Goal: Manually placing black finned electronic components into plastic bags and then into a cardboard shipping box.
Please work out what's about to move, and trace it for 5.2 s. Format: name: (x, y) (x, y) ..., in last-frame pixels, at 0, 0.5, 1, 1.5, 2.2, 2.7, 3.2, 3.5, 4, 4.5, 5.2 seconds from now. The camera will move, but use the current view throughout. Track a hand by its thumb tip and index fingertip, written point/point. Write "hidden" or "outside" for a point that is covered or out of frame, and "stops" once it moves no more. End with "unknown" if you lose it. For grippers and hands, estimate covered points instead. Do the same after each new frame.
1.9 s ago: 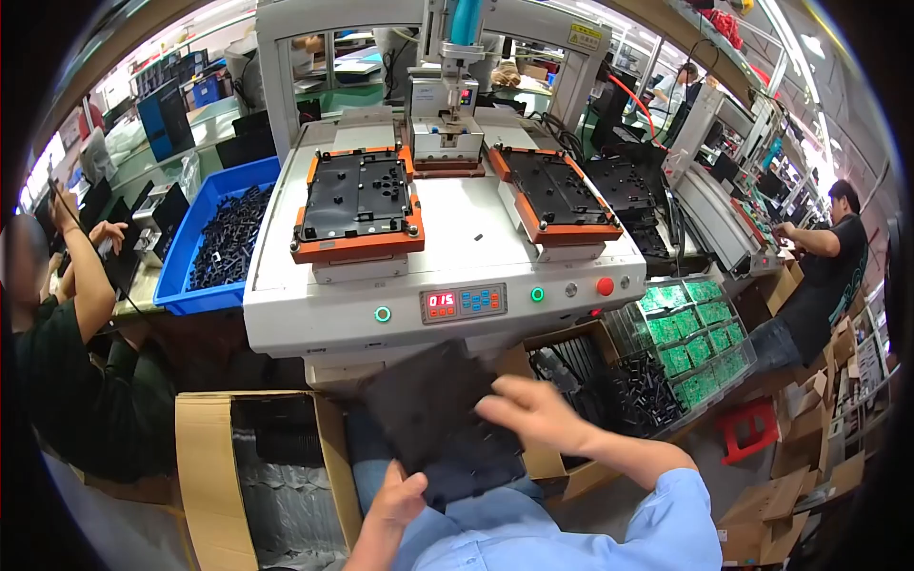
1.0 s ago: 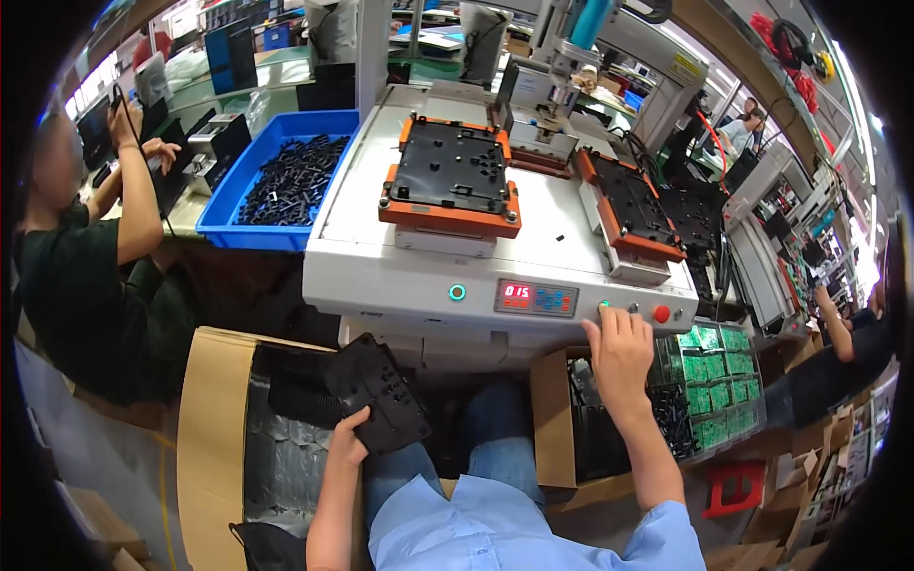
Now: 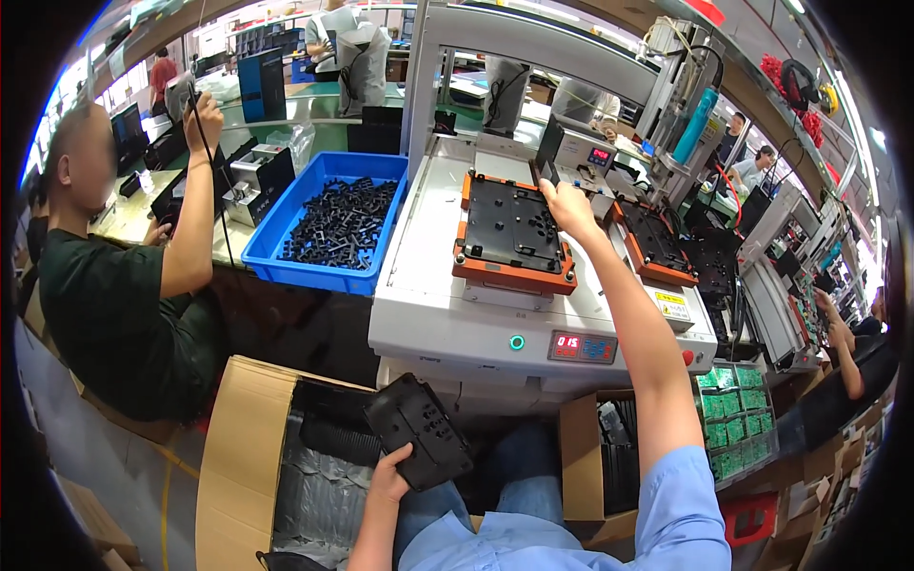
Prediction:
black finned plastic panel: (418, 431) (410, 430) (392, 434) (378, 434) (426, 442) (488, 443) (540, 215) (510, 219) (505, 225) (511, 215) (511, 215)
black finned plastic panel: (513, 226) (502, 223) (687, 197) (745, 299) hidden hidden hidden hidden hidden hidden hidden
left hand: (409, 446)/(419, 432) (398, 445)/(411, 432) (380, 443)/(392, 429) (369, 441)/(381, 434) (411, 457)/(414, 437) (478, 469)/(483, 433) (457, 459)/(462, 443) (454, 458)/(457, 448) (449, 454)/(454, 444) stops
right hand: (543, 179)/(558, 195) (520, 231)/(529, 244) (728, 230)/(722, 214) (760, 307)/(759, 310) (752, 288)/(748, 284) (537, 459)/(542, 448) (598, 189)/(588, 201) (558, 203)/(565, 214) (550, 216)/(556, 229) (541, 190)/(550, 201) (553, 266)/(566, 266)

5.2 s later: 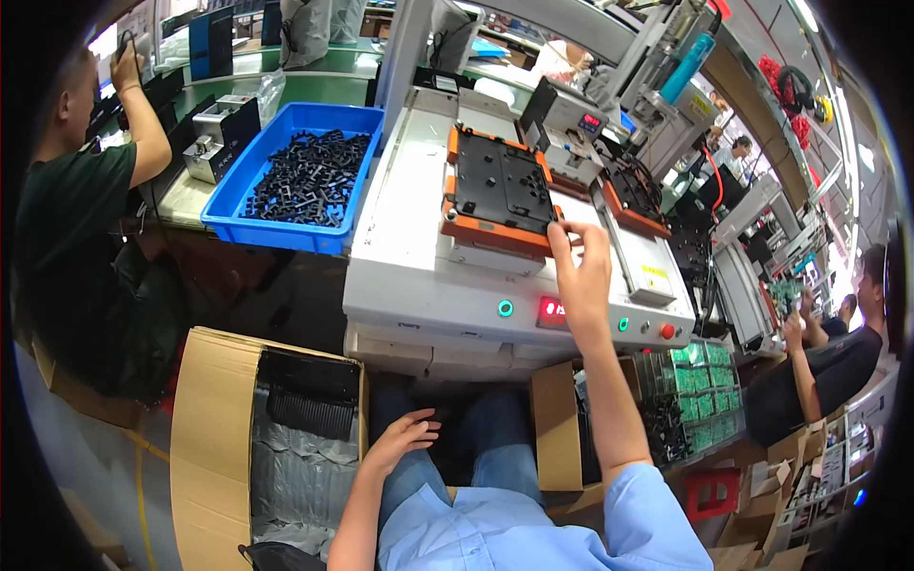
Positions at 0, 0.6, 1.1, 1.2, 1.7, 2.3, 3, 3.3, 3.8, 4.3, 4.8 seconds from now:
black finned plastic panel: hidden hidden hidden hidden hidden hidden hidden hidden (291, 406) (320, 408) (465, 429)
small black button strip: hidden hidden hidden hidden hidden hidden hidden hidden (669, 411) (633, 415) (587, 419)
left hand: (426, 425)/(431, 413) (421, 423)/(425, 411) (388, 404)/(389, 381) (319, 393)/(321, 368) (324, 447)/(299, 433) (286, 407)/(287, 409) (293, 412)/(280, 413) (294, 352)/(262, 362) (284, 388)/(258, 372) (303, 434)/(280, 403) (455, 446)/(437, 419)
right hand: (554, 230)/(565, 230) (458, 354)/(503, 309) (514, 400)/(546, 364) (561, 409)/(579, 385) (602, 434)/(609, 421) (595, 382)/(601, 374) (581, 377)/(594, 365) (586, 393)/(594, 393) (674, 411)/(676, 409) (668, 406)/(676, 405) (613, 411)/(608, 402)

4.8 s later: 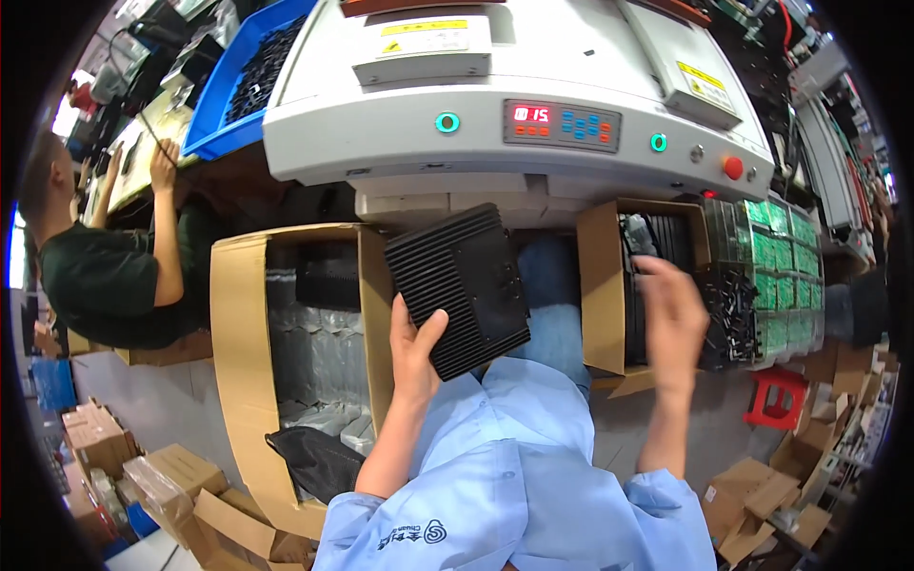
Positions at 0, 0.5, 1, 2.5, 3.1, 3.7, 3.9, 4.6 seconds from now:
black finned plastic panel: (457, 291) (488, 298) (496, 305) (481, 295) (501, 296) (500, 295) (498, 300) (485, 296)
small black button strip: (623, 284) (537, 279) (540, 288) (527, 284) hidden hidden hidden hidden
black cover plate: hidden hidden hidden (656, 221) (538, 284) (529, 293) (529, 297) (515, 297)
left hand: (441, 313)/(425, 281) (478, 333)/(461, 301) (484, 341)/(466, 307) (462, 312)/(452, 278) (484, 315)/(474, 277) (470, 306)/(466, 269) (471, 309)/(468, 278) (465, 311)/(446, 283)
right hand: (654, 279)/(647, 264) (543, 291)/(551, 277) (548, 297)/(558, 280) (665, 232)/(675, 210) (530, 280)/(573, 229) (767, 99)/(769, 88) (741, 83)/(742, 87) (675, 3)/(686, 11)

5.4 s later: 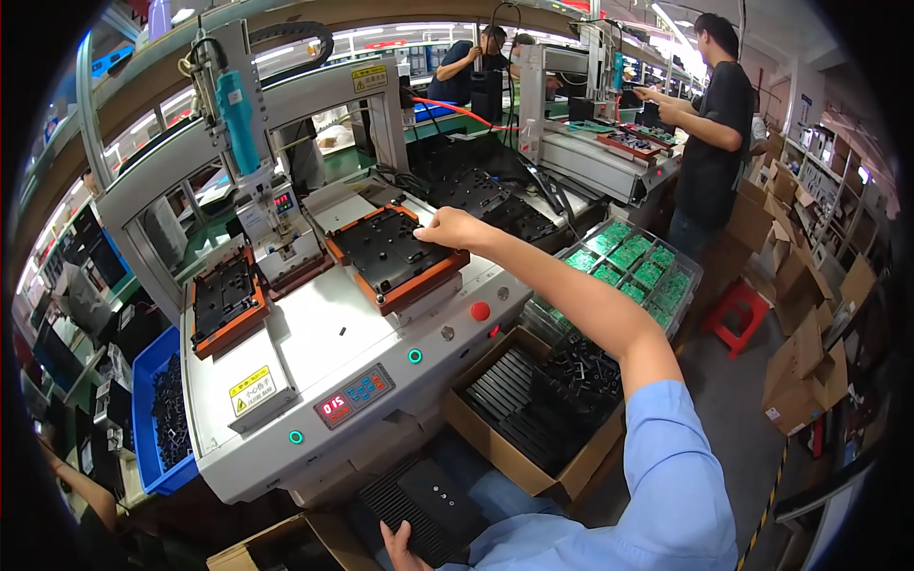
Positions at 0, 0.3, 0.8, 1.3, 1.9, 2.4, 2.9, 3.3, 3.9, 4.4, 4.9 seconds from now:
black finned plastic panel: (394, 248) (387, 236) (532, 159) (509, 197) hidden hidden hidden hidden hidden hidden hidden
black finned plastic panel: (421, 511) (422, 514) (423, 519) (432, 513) (435, 498) (369, 476) (378, 232) (375, 255) (366, 253) stops
left hand: (408, 525)/(391, 512) (409, 528)/(390, 516) (403, 527)/(390, 515) (410, 524)/(395, 511) (407, 513)/(402, 492) (378, 521)/(433, 503) (355, 520)/(365, 505) (349, 525)/(355, 508) (333, 527)/(338, 508) stops
right hand: (417, 236)/(438, 241) (408, 216)/(425, 231) (563, 165)/(558, 173) (544, 193)/(543, 196) (495, 435)/(467, 448) (462, 443)/(447, 424) (444, 173)/(444, 186) (423, 210)/(435, 221) (402, 194)/(427, 187) (408, 192)/(425, 199) (461, 235)/(472, 232)

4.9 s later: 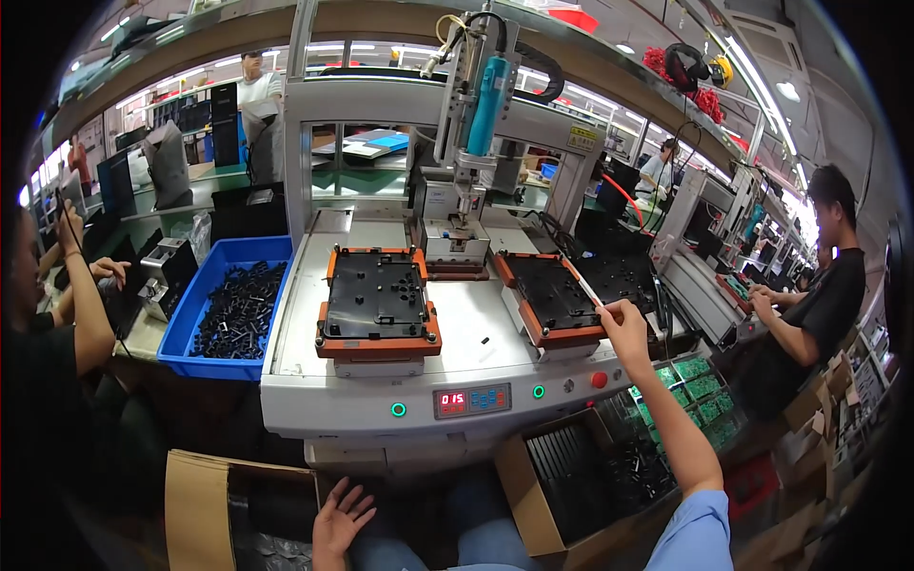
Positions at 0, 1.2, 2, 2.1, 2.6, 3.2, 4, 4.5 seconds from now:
black finned plastic panel: hidden hidden hidden hidden (262, 511) (402, 539) (464, 523) (465, 521)
left hand: (330, 497)/(344, 481) (318, 497)/(328, 479) (282, 524)/(277, 522) (279, 523)/(278, 524) (249, 515)/(245, 517) (400, 527)/(427, 521) (448, 537)/(435, 512) (454, 534)/(439, 510)
right hand: (601, 310)/(607, 312) (513, 419)/(534, 380) (443, 550)/(436, 533) (434, 557)/(426, 541) (538, 492)/(534, 481) (493, 518)/(489, 489) (648, 453)/(650, 447) (658, 451)/(658, 440)

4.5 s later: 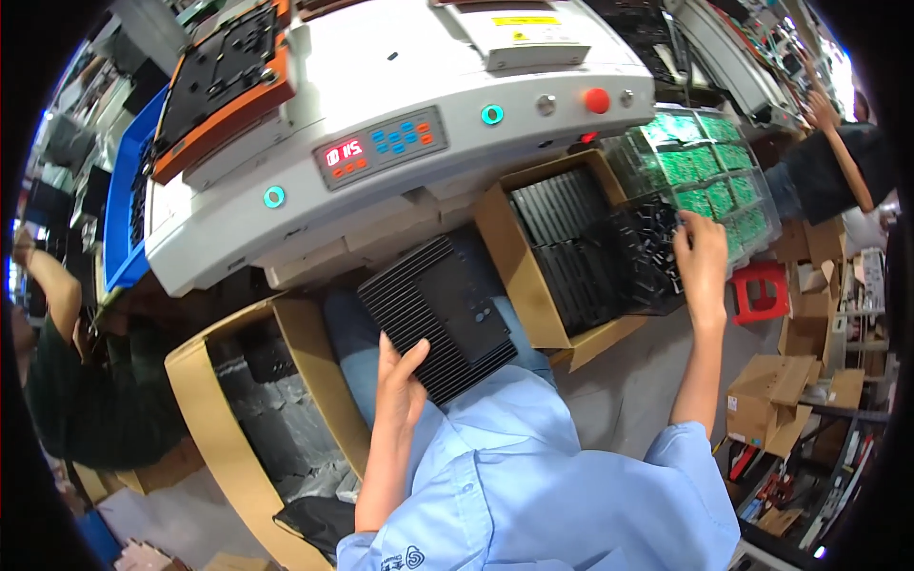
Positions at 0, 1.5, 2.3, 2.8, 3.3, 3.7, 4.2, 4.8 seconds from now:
black finned plastic panel: (437, 320) (434, 327) (428, 325) (435, 323) (388, 312) (402, 312) (395, 350) (402, 305)
small black button strip: (678, 221) (475, 311) (469, 305) (474, 304) (421, 283) hidden hidden hidden
black cover plate: hidden hidden (526, 189) (546, 198) (519, 197) (416, 283) (417, 333) hidden
left hand: (424, 343)/(405, 308) (425, 353)/(407, 319) (422, 348)/(404, 315) (425, 342)/(414, 312) (386, 335)/(371, 304) (405, 339)/(384, 307) (361, 343)/(374, 332) (361, 350)/(389, 322)
right hand: (685, 228)/(686, 213) (588, 276)/(588, 260) (544, 202)/(550, 187) (550, 219)/(545, 166) (507, 210)/(532, 163) (408, 300)/(410, 251) (458, 363)/(431, 326) (437, 297)/(479, 303)

